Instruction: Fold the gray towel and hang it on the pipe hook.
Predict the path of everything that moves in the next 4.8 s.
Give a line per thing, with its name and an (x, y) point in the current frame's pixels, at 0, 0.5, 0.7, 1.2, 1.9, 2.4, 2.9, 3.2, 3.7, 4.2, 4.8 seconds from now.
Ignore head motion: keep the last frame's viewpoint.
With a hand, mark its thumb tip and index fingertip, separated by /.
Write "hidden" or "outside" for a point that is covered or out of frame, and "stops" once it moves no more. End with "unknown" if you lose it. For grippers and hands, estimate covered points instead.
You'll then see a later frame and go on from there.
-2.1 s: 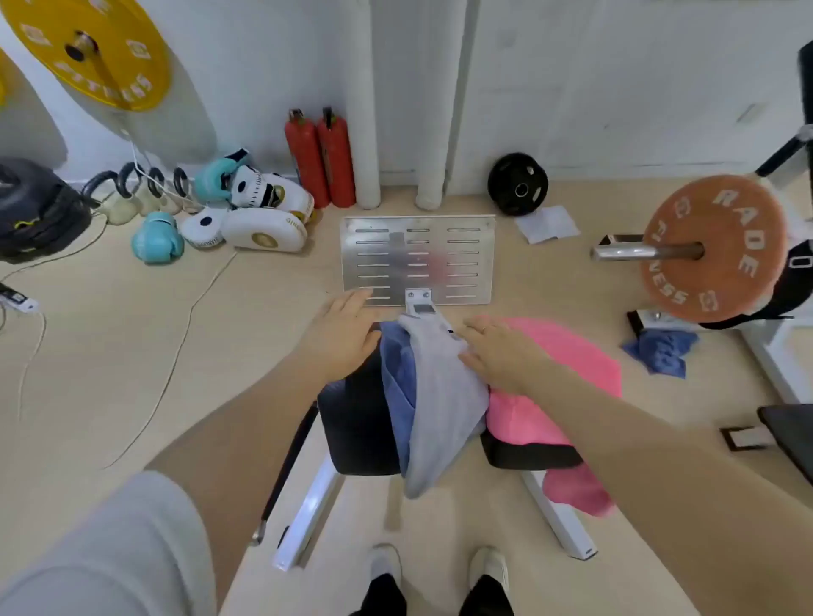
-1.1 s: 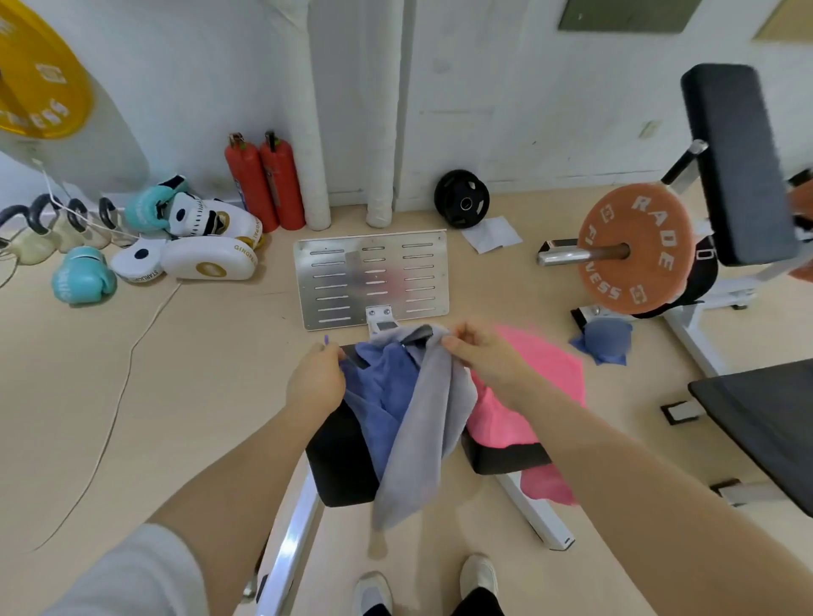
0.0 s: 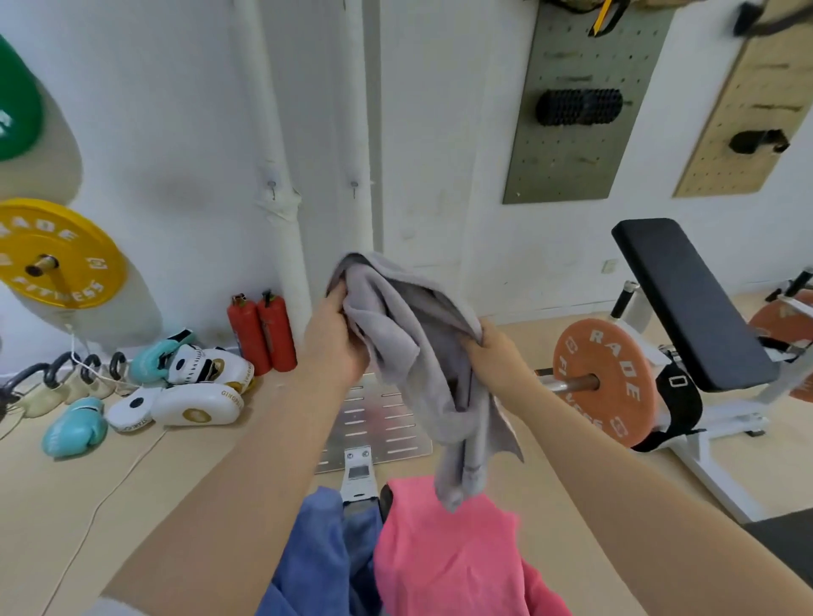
gray towel: (419, 362) (476, 392) (485, 351) (526, 430) (466, 390) (413, 396) (378, 386) (363, 404) (364, 419) (368, 414) (348, 402)
left hand: (349, 275)/(375, 274) (468, 314)/(463, 319) (452, 285)/(456, 291) (478, 338)/(461, 343) (443, 344)/(461, 306) (367, 331)/(376, 325) (346, 311)/(361, 310) (354, 315)/(373, 309) (347, 321)/(371, 321) (367, 326)/(354, 348) (279, 272)/(285, 284)
right hand: (460, 335)/(459, 336) (474, 306)/(468, 316) (504, 299)/(495, 304) (477, 336)/(471, 336) (444, 322)/(417, 298) (416, 310)/(425, 323) (383, 317)/(366, 308) (364, 316)/(377, 333) (343, 320)/(363, 320) (350, 328)/(365, 329) (370, 390)/(356, 385)

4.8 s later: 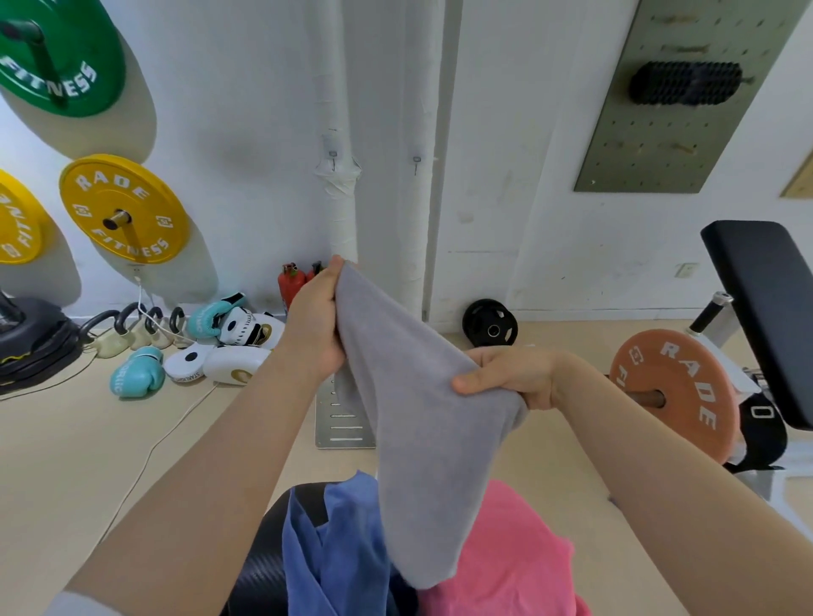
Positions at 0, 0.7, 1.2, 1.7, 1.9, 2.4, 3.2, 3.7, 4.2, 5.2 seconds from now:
gray towel: (422, 419) (339, 362) (323, 365) (346, 430) (336, 501) (326, 516) (276, 511) (306, 490) (299, 501) outside
left hand: (350, 254)/(355, 270) (241, 285)/(256, 286) (235, 294)/(245, 302) (262, 411)/(272, 414) (270, 500)/(274, 509) (267, 579)/(261, 585) (268, 520)/(274, 520) (287, 472)/(289, 473) (303, 426)/(302, 423) outside
right hand: (442, 403)/(424, 392) (422, 348)/(426, 348) (408, 315)/(420, 323) (441, 446)/(428, 443) (459, 514)/(438, 517) (426, 496)/(430, 503) (276, 506)/(271, 499) (300, 470)/(298, 448) (376, 425)/(350, 446) outside

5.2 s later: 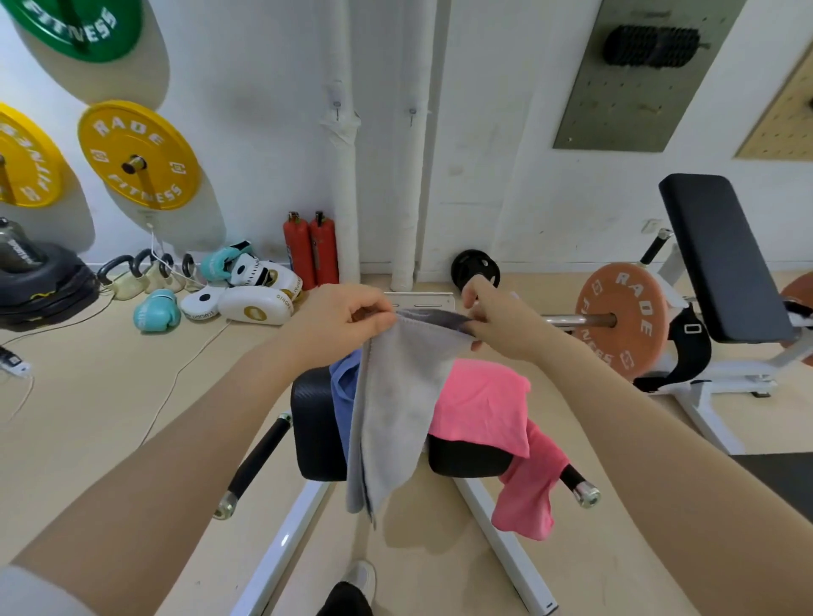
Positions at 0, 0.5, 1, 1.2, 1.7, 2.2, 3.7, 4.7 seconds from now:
gray towel: (396, 400) (354, 388) (358, 454) (368, 428) (368, 426) (351, 376) (359, 396) (355, 356)
left hand: (392, 315)/(395, 324) (359, 322)/(367, 323) (355, 367)/(363, 367) (351, 361)/(358, 363) (347, 353)/(354, 350) (329, 318)/(332, 320) (334, 411)/(327, 409) (343, 323)/(356, 341)
right hand: (468, 323)/(467, 309) (451, 353)/(424, 361) (428, 390)/(436, 396) (446, 387)/(450, 394) (442, 379)/(424, 372) (389, 324)/(384, 317) (396, 418)/(397, 397) (382, 345)/(367, 340)

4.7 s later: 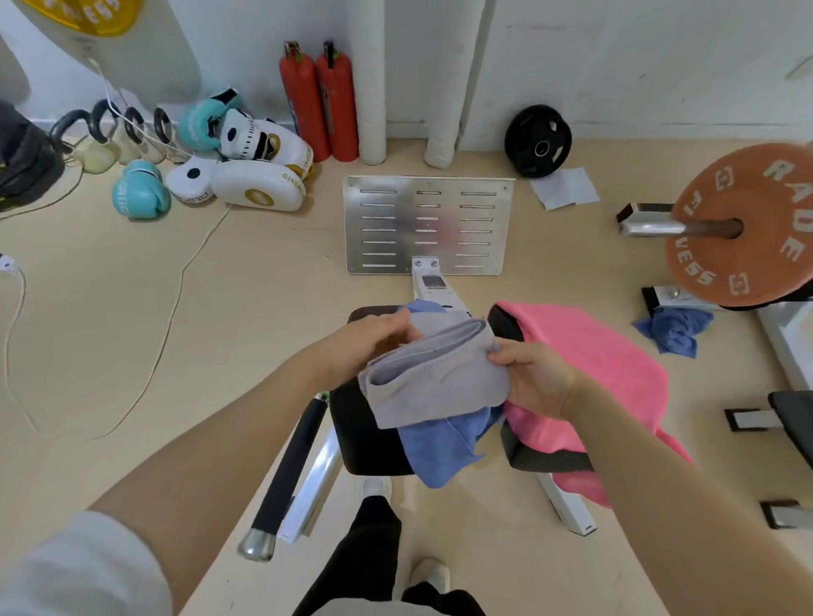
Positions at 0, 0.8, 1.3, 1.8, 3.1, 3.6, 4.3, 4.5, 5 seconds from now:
gray towel: (432, 371) (437, 338) (436, 348) (432, 322) (257, 330) (151, 211) outside outside outside
left hand: (407, 308)/(430, 341) (395, 315)/(396, 299) (407, 313)/(407, 279) (452, 358)/(444, 309) (94, 285)/(136, 285) outside/(5, 62) outside outside outside
right hand: (480, 361)/(451, 344) (459, 289)/(450, 284) (454, 321)/(475, 338) (456, 327)/(477, 330) (177, 288)/(180, 289) outside outside outside outside

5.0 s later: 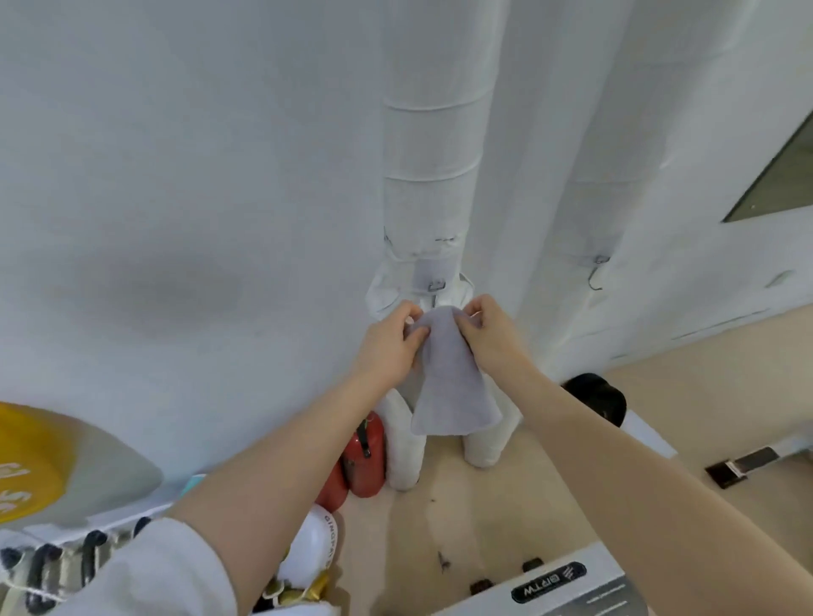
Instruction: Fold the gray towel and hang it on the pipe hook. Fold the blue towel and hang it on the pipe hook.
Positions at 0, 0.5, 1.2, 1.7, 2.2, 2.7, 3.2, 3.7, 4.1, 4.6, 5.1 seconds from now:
gray towel: (451, 376) (441, 371) (425, 341) stops
left hand: (424, 324)/(423, 328) (418, 324)/(414, 330) outside outside unknown
right hand: (454, 310)/(464, 318) (450, 328)/(448, 338) outside outside unknown

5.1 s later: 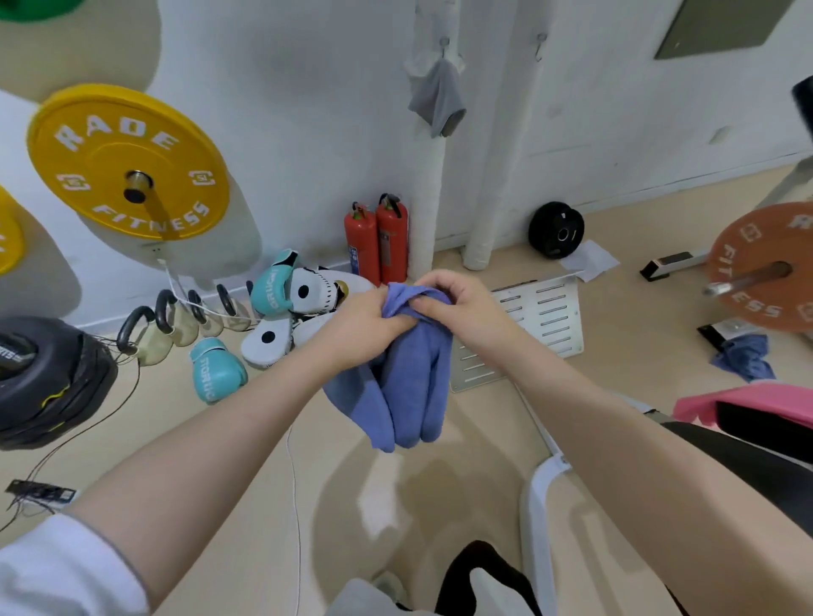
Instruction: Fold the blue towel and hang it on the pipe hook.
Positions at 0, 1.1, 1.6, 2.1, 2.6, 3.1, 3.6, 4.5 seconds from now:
blue towel: (400, 372) (504, 277) (520, 206) (521, 249) (537, 237) (545, 262) (541, 255) (529, 248)
left hand: (412, 306)/(409, 317) (525, 181)/(530, 163) (496, 198)/(479, 211) (488, 183)/(493, 184) (538, 182)/(552, 175) (539, 176)/(545, 178) (541, 174)/(553, 187) (510, 150)/(523, 161)
right hand: (410, 298)/(409, 299) (497, 205)/(489, 202) (563, 142)/(558, 138) (576, 164)/(574, 158) (544, 176)/(556, 184) (532, 187)/(536, 188) (534, 189)/(528, 192) (556, 214)/(532, 224)

